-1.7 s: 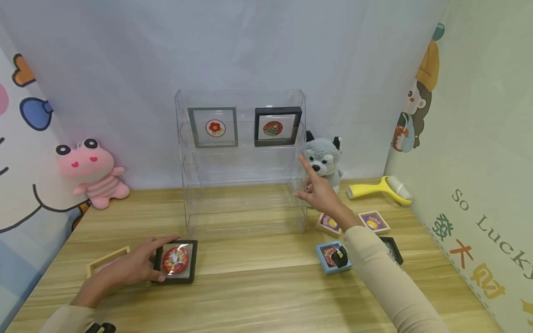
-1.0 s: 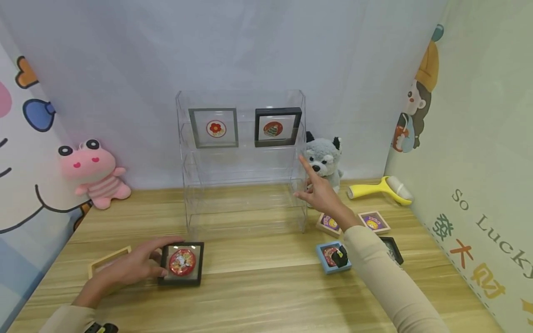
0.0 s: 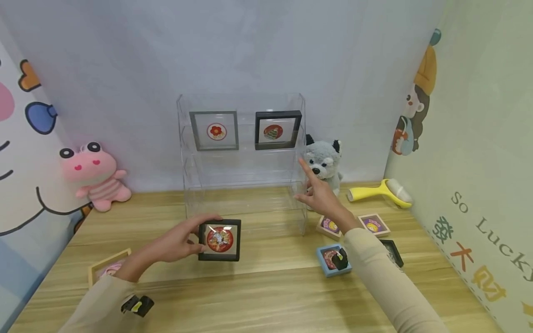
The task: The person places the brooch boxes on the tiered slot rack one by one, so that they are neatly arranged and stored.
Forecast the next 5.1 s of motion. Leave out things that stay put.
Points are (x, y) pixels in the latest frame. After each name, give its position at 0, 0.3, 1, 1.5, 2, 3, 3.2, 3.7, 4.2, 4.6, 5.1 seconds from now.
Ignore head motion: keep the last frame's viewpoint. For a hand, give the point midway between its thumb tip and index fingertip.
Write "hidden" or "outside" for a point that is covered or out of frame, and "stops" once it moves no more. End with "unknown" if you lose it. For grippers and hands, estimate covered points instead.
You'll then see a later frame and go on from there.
black brooch box with red and gold badge: (220, 240) (229, 224) (246, 173) (256, 160) (266, 161) (273, 159) (274, 158) (275, 163) stops
left hand: (214, 229) (223, 213) (239, 168) (249, 157) (258, 157) (265, 154) (265, 153) (266, 156) (267, 158) (263, 159) (224, 170)

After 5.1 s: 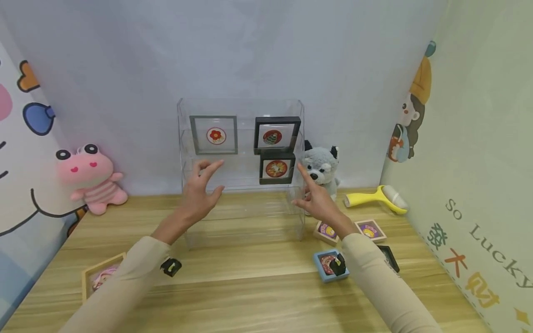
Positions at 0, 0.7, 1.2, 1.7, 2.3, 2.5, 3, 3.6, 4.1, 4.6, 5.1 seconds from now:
yellow brooch box with pink badge: (106, 279) (106, 279) (106, 279) (106, 279) (108, 280) (108, 280) (117, 271) (127, 265) (133, 262) (142, 258) (166, 245)
left hand: (223, 174) (149, 205) (129, 241) (115, 263) (113, 267) (113, 268) (122, 262) (132, 256) (136, 249) (140, 248) (163, 234)

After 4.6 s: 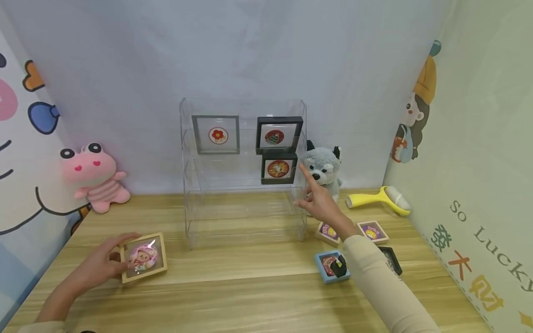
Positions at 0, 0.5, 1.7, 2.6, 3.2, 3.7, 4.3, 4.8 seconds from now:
yellow brooch box with pink badge: (143, 257) (167, 244) (223, 160) (226, 165) (226, 166) (222, 169) stops
left hand: (142, 247) (165, 233) (215, 154) (221, 159) (221, 156) (217, 159) (216, 159) (204, 157)

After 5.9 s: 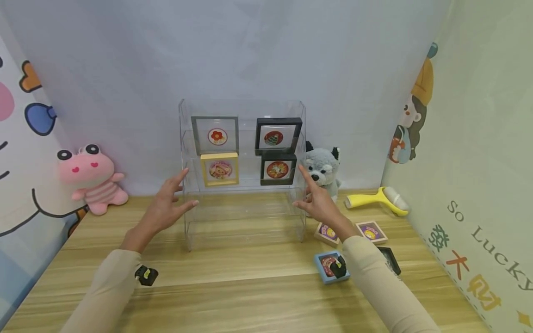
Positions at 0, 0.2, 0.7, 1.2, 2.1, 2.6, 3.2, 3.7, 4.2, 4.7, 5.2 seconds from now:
small beige brooch box with purple badge: (328, 233) (328, 233) (328, 233) (328, 233) (333, 226) (330, 233) (330, 234) (312, 243) (255, 212) (226, 195) (220, 198)
right hand: (292, 184) (293, 184) (306, 187) (313, 214) (320, 222) (317, 227) (322, 224) (301, 226) (254, 200) (224, 187) (219, 190)

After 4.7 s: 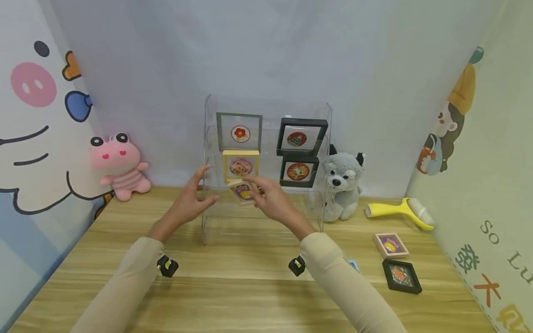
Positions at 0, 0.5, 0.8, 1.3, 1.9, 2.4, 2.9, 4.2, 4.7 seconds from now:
small beige brooch box with purple badge: (245, 192) (238, 195) (238, 195) stops
right hand: (244, 184) (238, 187) (237, 188) (241, 192) (243, 192) (285, 198) (348, 212) (384, 236) (382, 238)

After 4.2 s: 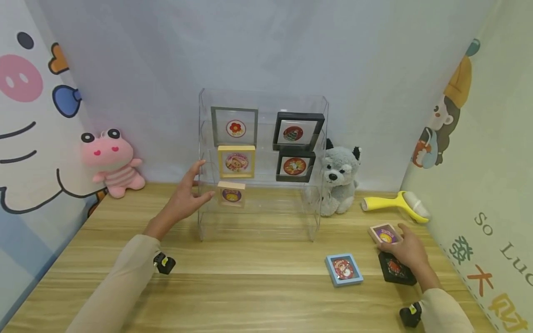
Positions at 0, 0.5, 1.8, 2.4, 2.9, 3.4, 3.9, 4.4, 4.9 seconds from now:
small beige brooch box with purple badge: (386, 236) (385, 234) (373, 222) (343, 208) (307, 191) (286, 188) (288, 194) stops
right hand: (380, 229) (378, 231) (368, 219) (341, 206) (305, 190) (285, 186) (289, 188) (291, 190) (299, 189)

